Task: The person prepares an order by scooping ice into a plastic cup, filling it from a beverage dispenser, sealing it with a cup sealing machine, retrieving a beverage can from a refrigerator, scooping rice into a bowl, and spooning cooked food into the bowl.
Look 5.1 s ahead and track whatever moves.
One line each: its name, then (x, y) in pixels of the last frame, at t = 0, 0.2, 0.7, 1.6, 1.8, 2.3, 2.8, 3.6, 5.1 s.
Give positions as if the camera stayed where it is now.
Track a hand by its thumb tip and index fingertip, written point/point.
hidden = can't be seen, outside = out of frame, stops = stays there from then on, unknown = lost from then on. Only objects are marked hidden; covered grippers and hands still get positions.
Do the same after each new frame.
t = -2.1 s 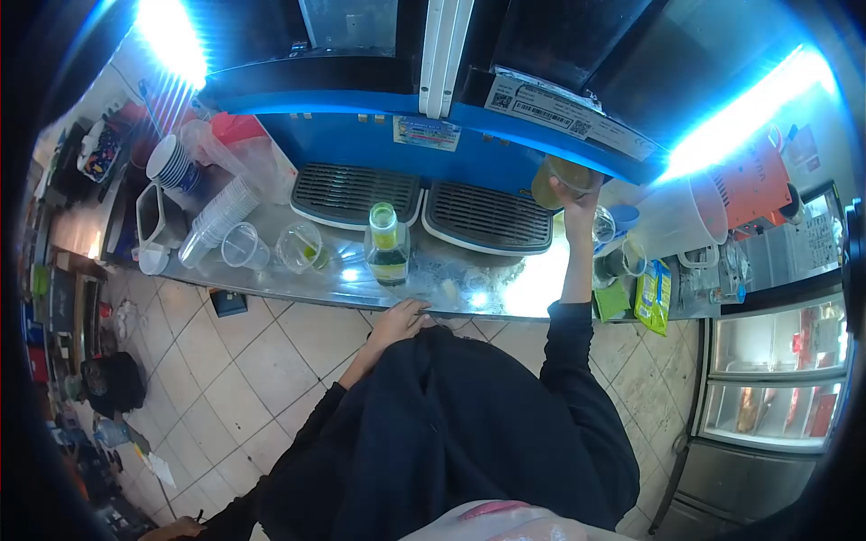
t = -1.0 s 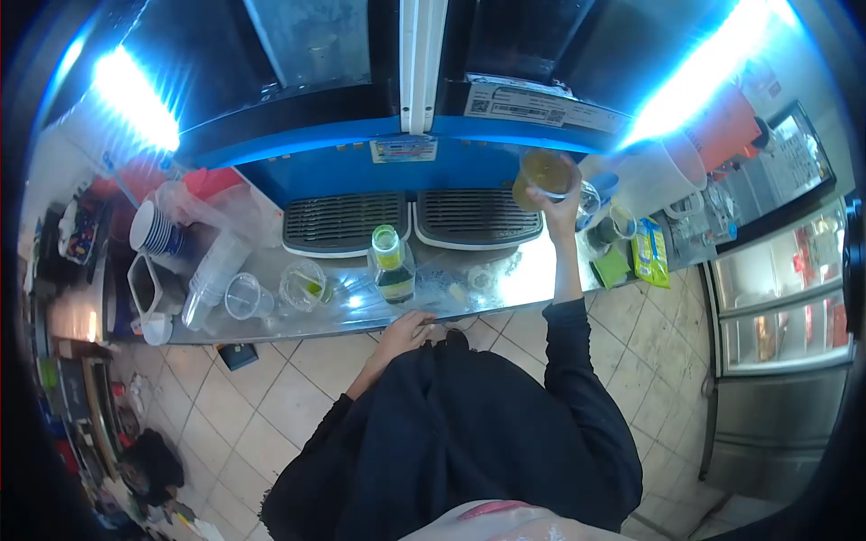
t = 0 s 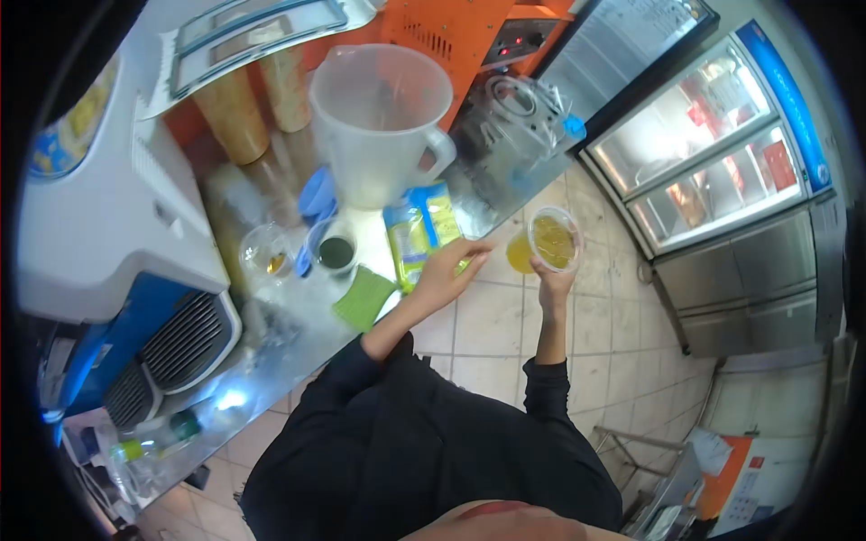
clear plastic cup of iced tea: (547, 242) (593, 177) (559, 92) (512, 95) (512, 95) hidden hidden hidden hidden
strip of clear sealing film: (521, 119) (521, 119) (533, 34) (545, 127) (544, 146) (512, 134) (502, 117) (493, 110) (494, 134)
cup sealer sliding metal tray: (509, 103) (509, 103) (509, 103) (509, 103) (509, 103) (466, 112) (512, 97) (502, 92) hidden
left hand: (485, 260)/(488, 247) (543, 132)/(551, 119) (563, 32)/(553, 26) (582, 132)/(579, 125) (580, 148)/(581, 141) (556, 157)/(556, 148) (540, 133)/(530, 118) (497, 95)/(498, 82) (567, 46)/(568, 39)
right hand: (527, 258)/(572, 226) (578, 191)/(611, 166) (556, 114)/(561, 74) (542, 148)/(547, 123) (519, 151)/(524, 127) (488, 160)/(478, 146) outside outside outside

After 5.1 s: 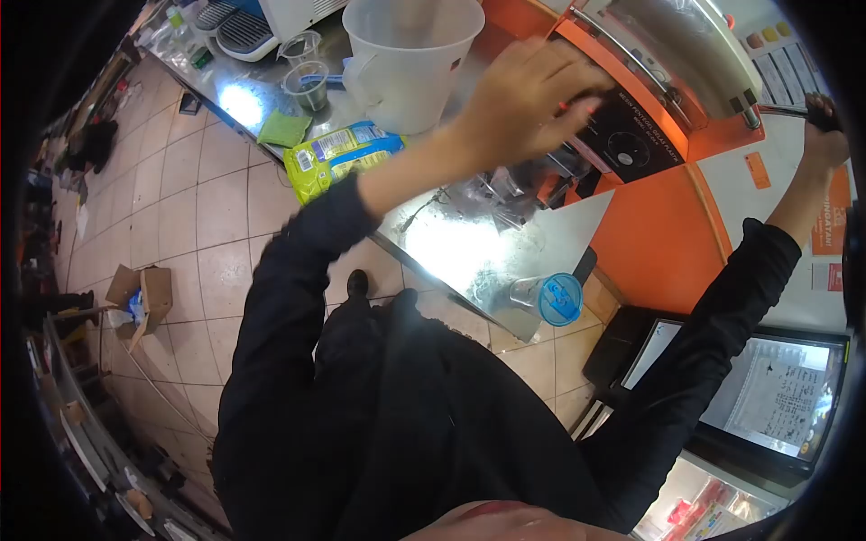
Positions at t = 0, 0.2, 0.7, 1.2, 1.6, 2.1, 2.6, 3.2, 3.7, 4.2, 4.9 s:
strip of clear sealing film: (498, 196) (498, 196) (498, 196) (490, 175) (499, 163) (533, 175) (544, 175) (522, 177) (515, 180) (512, 191) (499, 181)
cup sealer lever with black grip: hidden hidden hidden hidden hidden hidden hidden hidden hidden (813, 176) (774, 221)
thin metal utensil: (419, 212) (437, 198) (382, 248) (412, 204) (421, 199) hidden hidden hidden hidden hidden (388, 178)
left hand: (589, 99)/(594, 83) (431, 208)/(427, 196) (372, 261)/(379, 266) (441, 207)/(461, 208) (461, 181)/(483, 187) (500, 156)/(511, 157) (523, 154)/(528, 151) (507, 164)/(510, 163) (502, 165)/(506, 167) (523, 143)/(535, 146) (382, 195)/(391, 200)

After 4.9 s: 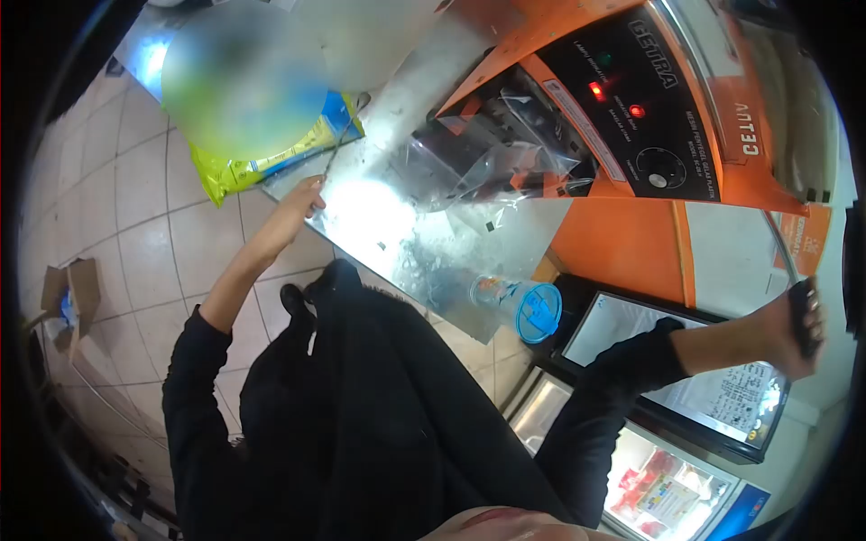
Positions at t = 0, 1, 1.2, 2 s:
strip of clear sealing film: (476, 169) (476, 169) (476, 169) (497, 179)
cup sealer lever with black grip: (804, 318) (738, 345) (763, 351) hidden
thin metal utensil: (329, 165) (459, 103) stops
left hand: (318, 185)/(329, 185) (541, 24)/(544, 3) (524, 45)/(517, 17) (500, 128)/(509, 127)
right hand: (810, 347)/(802, 340) (725, 372)/(717, 354) (757, 371)/(748, 353) (815, 245)/(808, 203)

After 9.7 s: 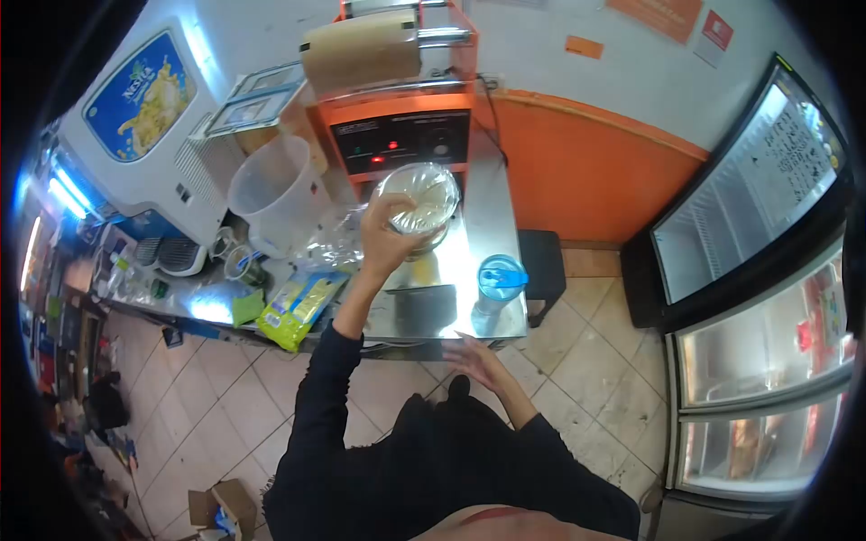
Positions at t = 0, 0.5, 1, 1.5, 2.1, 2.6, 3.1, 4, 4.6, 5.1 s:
clear plastic cup of iced tea: (418, 200) (654, 290) (657, 238) (680, 164) (670, 162) (679, 107) (689, 111) (713, 129) (702, 117) (705, 118)
black-framed glass refrigerator door: (744, 196) (744, 196) (744, 196) (744, 196) (768, 221) (770, 211) (802, 234) (800, 291) stops
silver and yellow beverage can: hidden hidden hidden hidden hidden hidden (769, 198) (769, 198) (768, 195) (772, 179)
left hand: (434, 228)/(408, 207) (650, 319)/(652, 280) (661, 254)/(653, 234) (684, 178)/(677, 161) (676, 172)/(667, 159) (677, 113)/(676, 104) (687, 117)/(686, 107) (712, 133)/(709, 122) (700, 120)/(699, 111) (703, 117)/(700, 112)
right hand: (469, 338)/(454, 336) (668, 284)/(666, 274) (681, 249)/(679, 247) (722, 171)/(723, 167) (715, 141)/(717, 141) (705, 138)/(706, 138) (694, 166)/(698, 164) (759, 227)/(772, 235) (766, 191)/(772, 195) (767, 175)/(781, 183)

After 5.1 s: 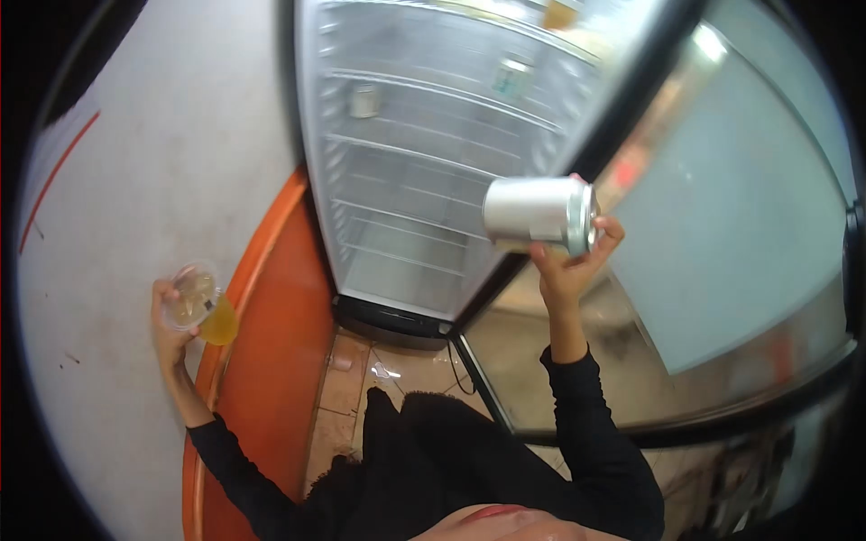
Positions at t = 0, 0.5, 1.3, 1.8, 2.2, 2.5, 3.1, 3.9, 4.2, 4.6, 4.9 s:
clear plastic cup of iced tea: (198, 302) (413, 528) (624, 530) (683, 500) outside hidden hidden hidden hidden hidden hidden
black-framed glass refrigerator door: (690, 257) (690, 257) (604, 304) hidden hidden hidden hidden hidden hidden hidden hidden
silver and yellow beverage can: (539, 215) (751, 504) outside (689, 536) outside hidden outside hidden hidden hidden hidden
left hand: (198, 341)/(177, 298) outside/(342, 523) outside/(628, 517) (681, 510)/(700, 474) outside unknown

